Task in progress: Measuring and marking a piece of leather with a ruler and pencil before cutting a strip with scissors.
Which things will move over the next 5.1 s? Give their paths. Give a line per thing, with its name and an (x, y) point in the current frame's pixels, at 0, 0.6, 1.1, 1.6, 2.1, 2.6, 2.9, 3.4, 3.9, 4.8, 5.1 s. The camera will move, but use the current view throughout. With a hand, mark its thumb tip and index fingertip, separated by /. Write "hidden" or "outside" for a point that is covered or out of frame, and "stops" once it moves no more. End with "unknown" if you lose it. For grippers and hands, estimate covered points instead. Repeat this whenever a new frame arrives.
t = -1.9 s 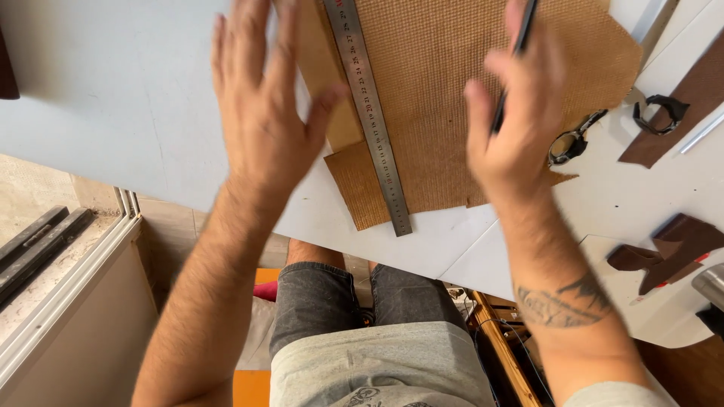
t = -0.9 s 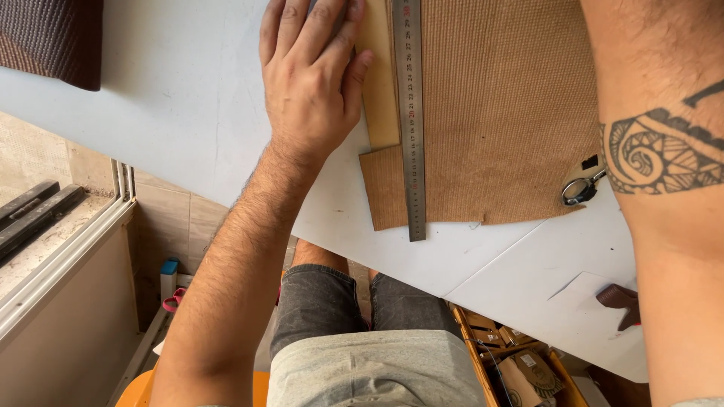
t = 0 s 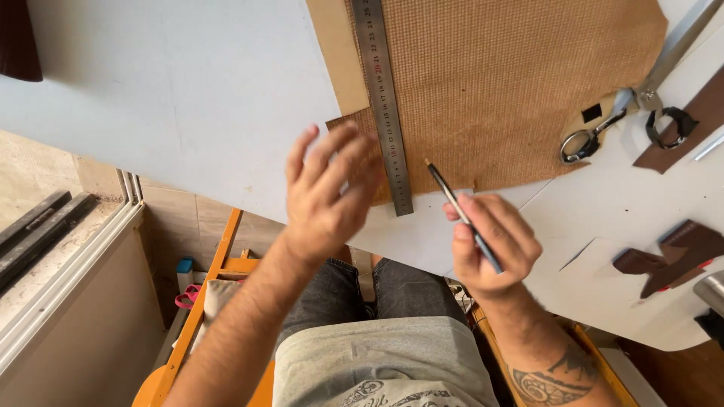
steel ruler: (384, 99) (384, 99) (384, 99) (384, 99) (384, 99) (384, 99) (384, 99) (384, 99) (366, 54) (209, 78) (197, 74)
dark blue pencil: (464, 217) (438, 248) (437, 245) (435, 250) (413, 254) (408, 250) (402, 235) (434, 251) (591, 231) stops
left hand: (382, 163)/(382, 166) (404, 187)/(396, 173) (408, 187)/(397, 175) (400, 177)/(396, 176) (385, 167)/(391, 166) (384, 165)/(390, 164) (386, 164)/(391, 163) (388, 169)/(390, 168) (422, 207)/(429, 205) (174, 223)/(136, 190) (184, 181)/(159, 157)
right hand: (455, 225)/(454, 198) (436, 251)/(432, 235) (437, 247)/(431, 233) (431, 258)/(425, 239) (412, 259)/(408, 242) (407, 256)/(405, 240) (401, 238)/(397, 222) (432, 281)/(426, 268) (543, 231)/(587, 224) (589, 134)/(682, 111) (585, 148)/(673, 103)

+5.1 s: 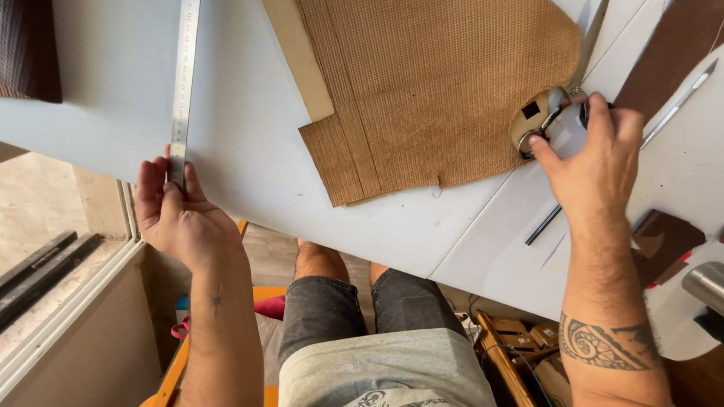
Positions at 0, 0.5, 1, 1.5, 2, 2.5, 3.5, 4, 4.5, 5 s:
steel ruler: (183, 90) (170, 100) (163, 133) stops
large metal scissors: (574, 90) (593, 128) (448, 257) (421, 263) (412, 239) (400, 224) (400, 222) (400, 221) (403, 223) (405, 227)
tan woven-texture leather sheet: (436, 79) (436, 79) (436, 79) (441, 93) (431, 105) (429, 108) stops
left hand: (173, 189)/(151, 166) (191, 173)/(146, 153) (346, 190)/(307, 162) (356, 194)/(302, 163) (378, 182)/(303, 141) (372, 180)/(294, 135) (375, 182)/(301, 138) stops
right hand: (532, 143)/(597, 96) (576, 174)/(597, 148) (426, 315)/(428, 278) (411, 305)/(418, 298) (402, 276)/(410, 272) (391, 258)/(399, 260) (389, 253)/(394, 250) (388, 253)/(391, 250) (394, 253)/(394, 245) (398, 257)/(398, 252)

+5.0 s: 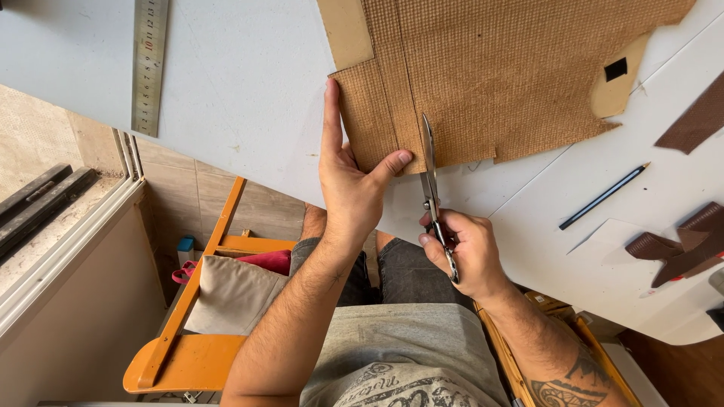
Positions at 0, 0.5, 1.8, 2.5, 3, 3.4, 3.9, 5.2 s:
large metal scissors: (433, 201) (430, 203) (429, 192) (429, 186) (429, 185) (429, 182) (425, 168) (419, 163)
tan woven-texture leather sheet: (492, 63) (491, 62) (491, 66) (492, 62) (491, 62) (492, 59) (490, 58) (489, 47)
left hand: (410, 150)/(326, 85) (408, 150)/(325, 86) (407, 155)/(329, 86) (396, 117)/(307, 43) (396, 115)/(311, 42) (395, 116)/(308, 44) (395, 117)/(307, 43) (383, 101)/(303, 15)
right hand: (422, 235)/(421, 228) (421, 234)/(421, 230) (419, 227)/(418, 224) (414, 220)/(411, 206) (419, 218)/(417, 212) (419, 220)/(413, 206) (415, 207)/(425, 212) (407, 207)/(422, 212)

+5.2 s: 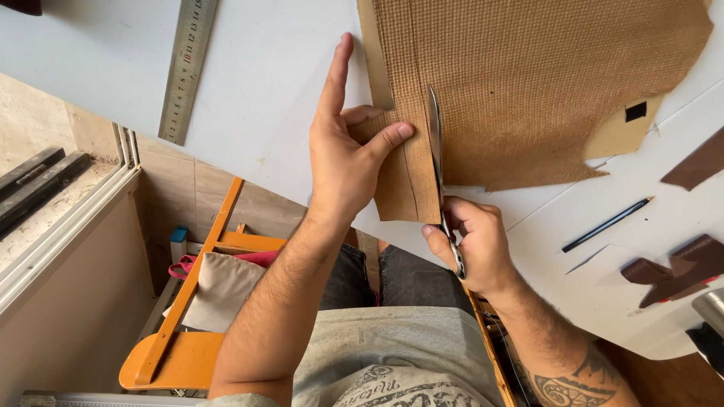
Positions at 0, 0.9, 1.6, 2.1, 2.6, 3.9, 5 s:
large metal scissors: (440, 187) (439, 175) (440, 177) (434, 173) (433, 163) (426, 147) (425, 156)
tan woven-texture leather sheet: (520, 85) (514, 86) (514, 82) (511, 79) (507, 76) (504, 69) (495, 63)
left hand: (414, 128)/(344, 41) (416, 131)/(346, 43) (416, 131)/(344, 39) (402, 108)/(350, 20) (405, 106)/(345, 21) (399, 84)/outside (389, 70)/outside
right hand: (426, 228)/(440, 234) (424, 218)/(442, 224) (432, 221)/(455, 230) (422, 218)/(422, 205) (422, 206)/(421, 197) (413, 194)/(413, 182) (419, 202)/(415, 190)

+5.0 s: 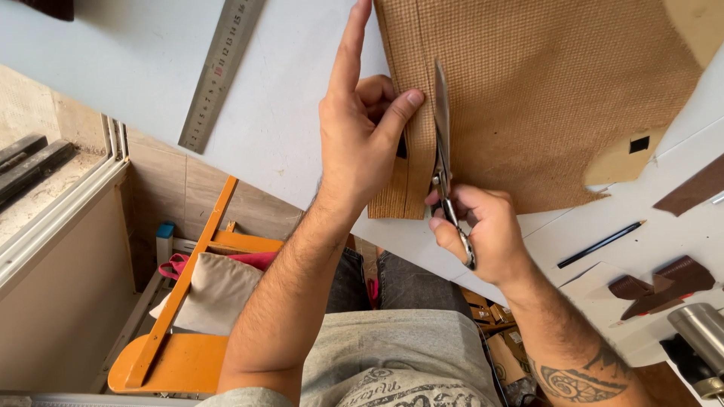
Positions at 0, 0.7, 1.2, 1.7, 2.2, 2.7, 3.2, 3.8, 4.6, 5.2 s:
large metal scissors: (441, 175) (442, 163) (443, 169) (446, 150) (446, 154) (444, 164) (445, 156) (445, 157) (448, 147) (446, 150)
tan woven-texture leather sheet: (523, 96) (519, 94) (516, 92) (514, 89) (514, 89) (508, 89) (506, 94) (503, 93) (501, 89) (498, 89)
left hand: (416, 93)/(356, 7) (420, 95)/(358, 6) (411, 75)/outside (418, 82)/outside (419, 85)/outside (407, 75)/(327, 1) (410, 84)/(332, 7) (413, 84)/(334, 6) (402, 80)/(328, 6) (401, 83)/(332, 7)
right hand: (433, 220)/(430, 207) (434, 208)/(432, 202) (433, 212)/(430, 206) (435, 198)/(432, 184) (438, 197)/(435, 192) (438, 205)/(435, 200) (438, 206)/(436, 190) (440, 201)/(440, 196) (439, 197)/(439, 183) (445, 195)/(445, 191)

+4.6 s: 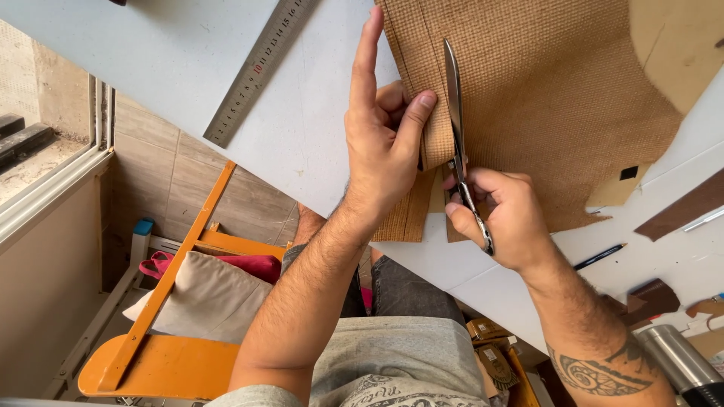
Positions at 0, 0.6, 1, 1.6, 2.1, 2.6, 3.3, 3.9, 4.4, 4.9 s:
large metal scissors: (459, 159) (457, 162) (458, 171) (457, 153) (460, 158) (459, 143) (459, 149) (459, 140) (459, 145) (459, 159)
left hand: (428, 93)/(369, 17) (425, 95)/(372, 18) (418, 85)/(349, 15) (423, 90)/(352, 18) (410, 78)/(332, 11) (417, 72)/(340, 4) (420, 77)/(346, 5) (422, 70)/(346, 5) (424, 74)/(348, 5) (412, 61)/outside
right hand: (449, 206)/(448, 193) (454, 204)/(453, 200) (449, 214)/(448, 201) (453, 200)/(460, 196) (453, 204)/(457, 200) (449, 197)/(467, 193) (454, 194)/(484, 204) (457, 196)/(469, 189) (458, 194)/(485, 198) (451, 206)/(465, 205)

